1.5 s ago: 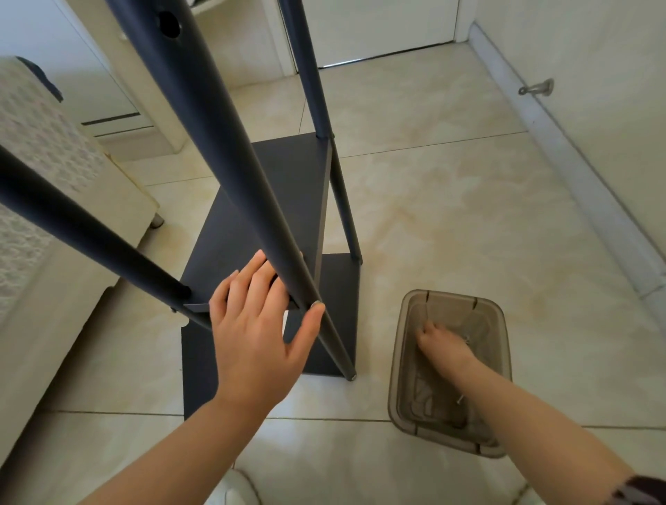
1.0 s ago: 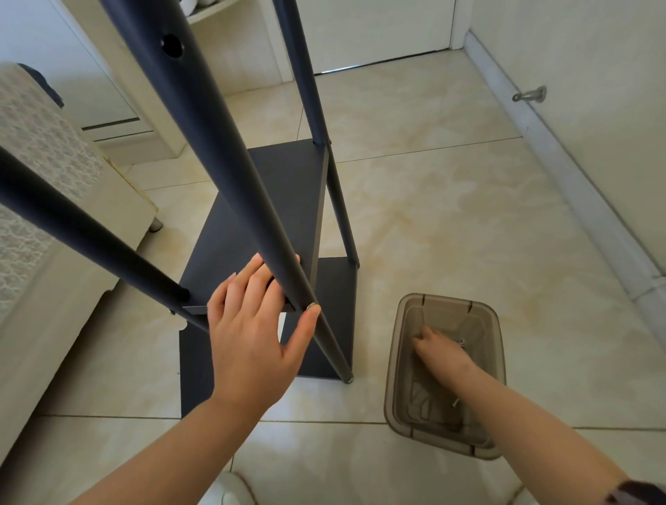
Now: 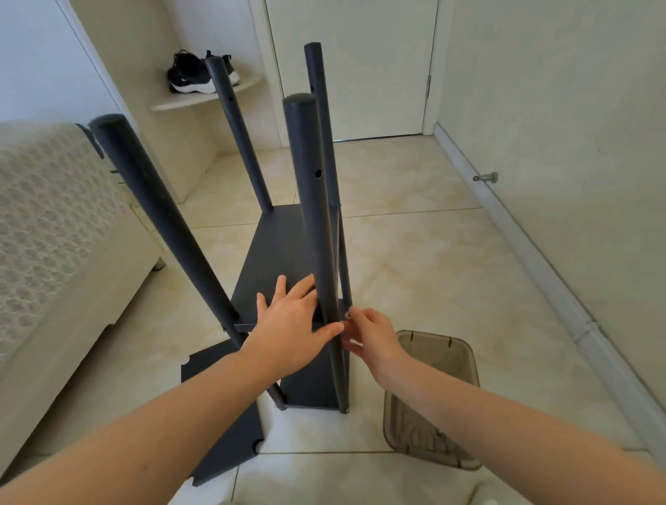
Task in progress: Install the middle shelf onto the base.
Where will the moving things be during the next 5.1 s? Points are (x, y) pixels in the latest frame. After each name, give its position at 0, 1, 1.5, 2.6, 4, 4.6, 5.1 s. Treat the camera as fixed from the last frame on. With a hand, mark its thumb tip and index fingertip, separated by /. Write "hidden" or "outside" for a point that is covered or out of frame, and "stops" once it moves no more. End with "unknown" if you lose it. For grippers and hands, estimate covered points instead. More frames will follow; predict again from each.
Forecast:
black four-post shelf rack: (289, 266) (212, 262) (200, 302) (205, 357) (201, 353) (200, 354) (198, 357)
small metal nut: (349, 315) (260, 277) (246, 318) (236, 382) (232, 391) (236, 394) hidden
left hand: (341, 319)/(333, 278) (243, 280)/(230, 250) (217, 330)/(202, 301) (215, 410)/(206, 382) (212, 406)/(219, 358) (213, 417)/(223, 377) (209, 423)/(219, 382)
right hand: (351, 309)/(342, 316) (262, 271)/(254, 289) (242, 311)/(243, 326) (233, 371)/(239, 384) (228, 382)/(232, 390) (231, 390)/(234, 400) (219, 404)/(215, 409)

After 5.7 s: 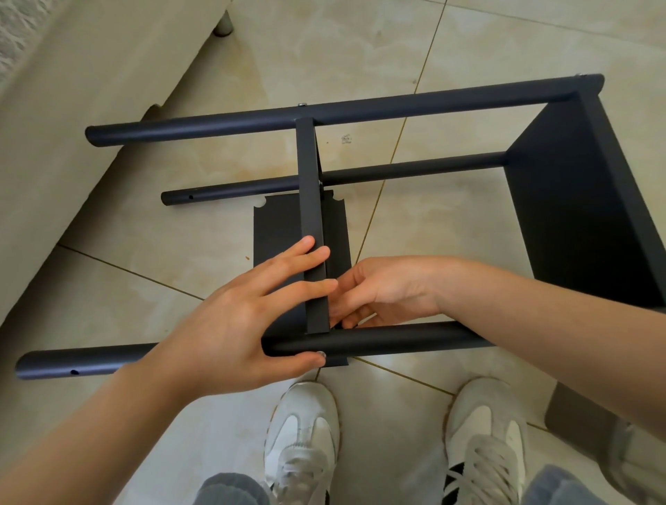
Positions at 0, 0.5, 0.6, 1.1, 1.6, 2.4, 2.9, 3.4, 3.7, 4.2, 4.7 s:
right hand: (324, 314)/(313, 319) (324, 327)/(316, 333) (323, 326)/(317, 332) (320, 328)/(316, 338) (323, 330)/(315, 338) (325, 325)/(325, 332) (322, 328)/(322, 335) (324, 326)/(319, 332) (321, 328)/(313, 334) (325, 327)/(324, 334) (323, 329)/(323, 336)

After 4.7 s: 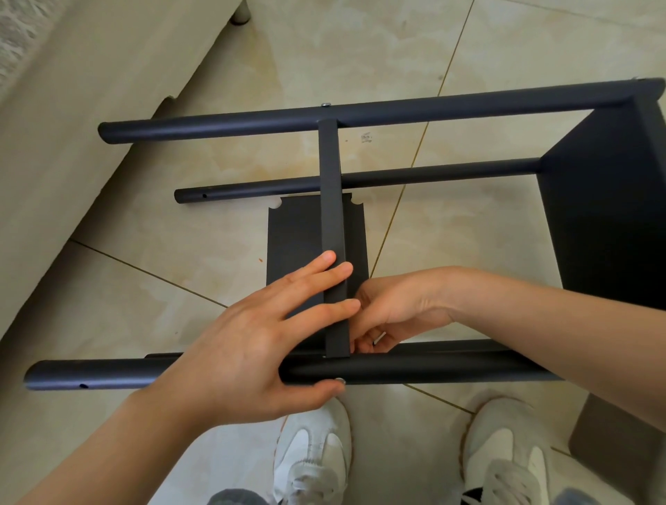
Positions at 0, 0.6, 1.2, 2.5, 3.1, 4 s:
black four-post shelf rack: (333, 234) (333, 235) (333, 235) (344, 244) (343, 263) (348, 238)
left hand: (345, 383)/(356, 301) (347, 382)/(356, 302) (345, 381)/(356, 303) (352, 382)/(351, 318) (285, 397)/(286, 406) (207, 290)/(229, 269)
right hand: (341, 344)/(341, 353) (344, 345)/(342, 351) (341, 343)/(337, 358) (381, 363)/(360, 347) (389, 368)/(371, 349) (443, 295)/(408, 275)

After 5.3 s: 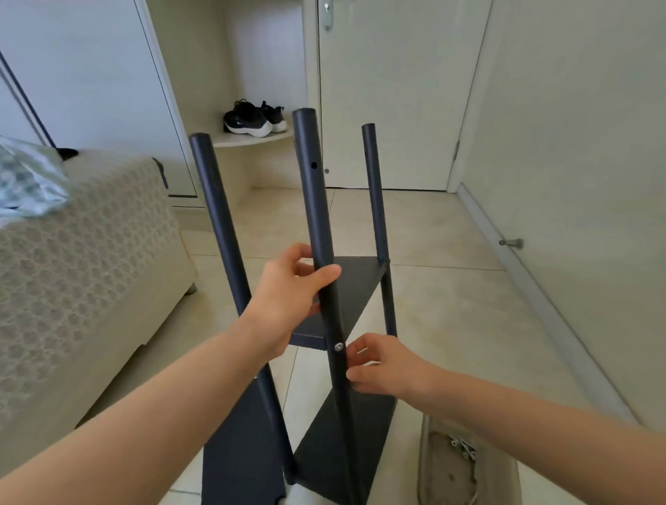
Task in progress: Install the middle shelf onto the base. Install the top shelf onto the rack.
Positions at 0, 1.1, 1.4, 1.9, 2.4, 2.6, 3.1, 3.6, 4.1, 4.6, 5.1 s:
black four-post shelf rack: (333, 302) (352, 325) (348, 320) (366, 306) (373, 315) (367, 316) (373, 316) (381, 309) stops
left hand: (334, 264)/(328, 254) (327, 340)/(332, 320) (315, 312)/(318, 296) (301, 282)/(296, 273) (291, 301)/(286, 281) (282, 303)/(277, 280) (290, 307)/(282, 294) (279, 394)/(275, 378) (230, 484)/(230, 481) outside/(203, 493) outside/(205, 485)
right hand: (346, 375)/(344, 356) (450, 286)/(457, 270) (459, 293)/(463, 274) (480, 299)/(492, 272) (481, 302)/(491, 276) (473, 308)/(484, 282) (479, 324)/(488, 315) (414, 400)/(427, 419) (320, 460)/(325, 470) (280, 479)/(290, 475) (270, 491)/(283, 481)

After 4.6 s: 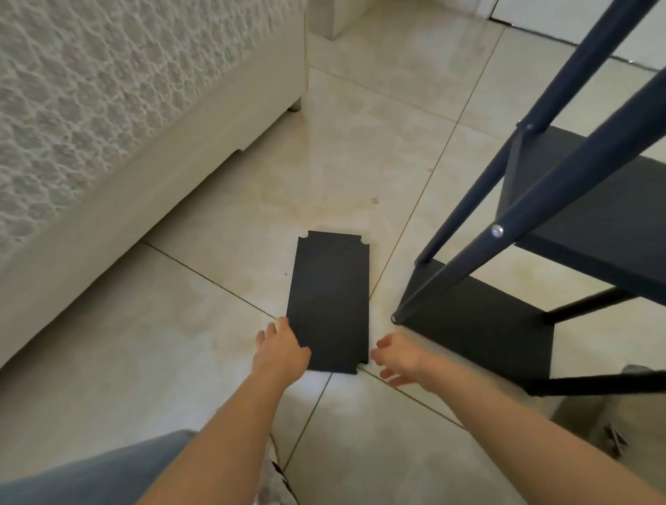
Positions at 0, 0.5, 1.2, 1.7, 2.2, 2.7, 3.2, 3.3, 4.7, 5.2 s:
black shelf panel with notched corners: (329, 302) (329, 302) (329, 294) (345, 287) (507, 335) outside outside hidden hidden hidden
left hand: (302, 347)/(286, 323) (312, 348)/(288, 316) (295, 299)/(293, 313) (289, 265)/(284, 267) (302, 183)/(314, 209) (489, 217)/(487, 215) unknown
right hand: (372, 349)/(378, 347) (355, 353)/(366, 347) (366, 316)/(370, 314) (418, 303)/(409, 293) outside outside unknown

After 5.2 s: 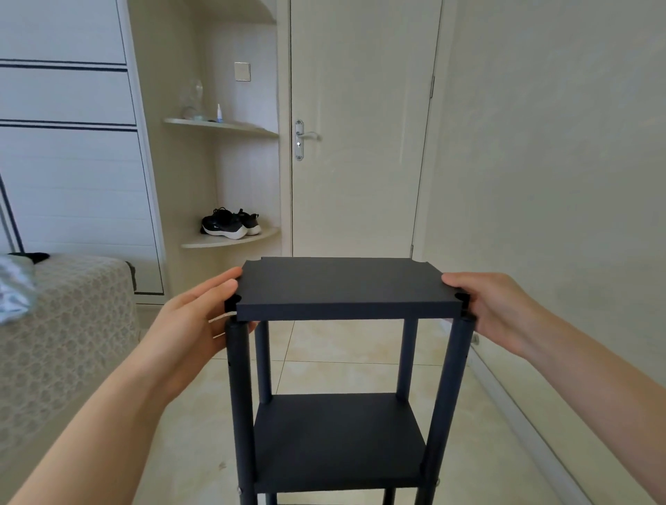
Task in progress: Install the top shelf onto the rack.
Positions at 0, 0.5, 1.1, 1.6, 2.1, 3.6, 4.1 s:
left hand: (233, 285)/(247, 271) (238, 275)/(252, 267) (238, 286)/(245, 273) (245, 288)/(250, 278) (245, 285)/(253, 278) (263, 272)/(266, 286) (260, 272)/(255, 286)
right hand: (441, 281)/(432, 285) (440, 283)/(433, 289) (436, 280)/(426, 287) (440, 295)/(432, 302) (440, 285)/(434, 292) (432, 281)/(429, 291) (434, 280)/(433, 291)

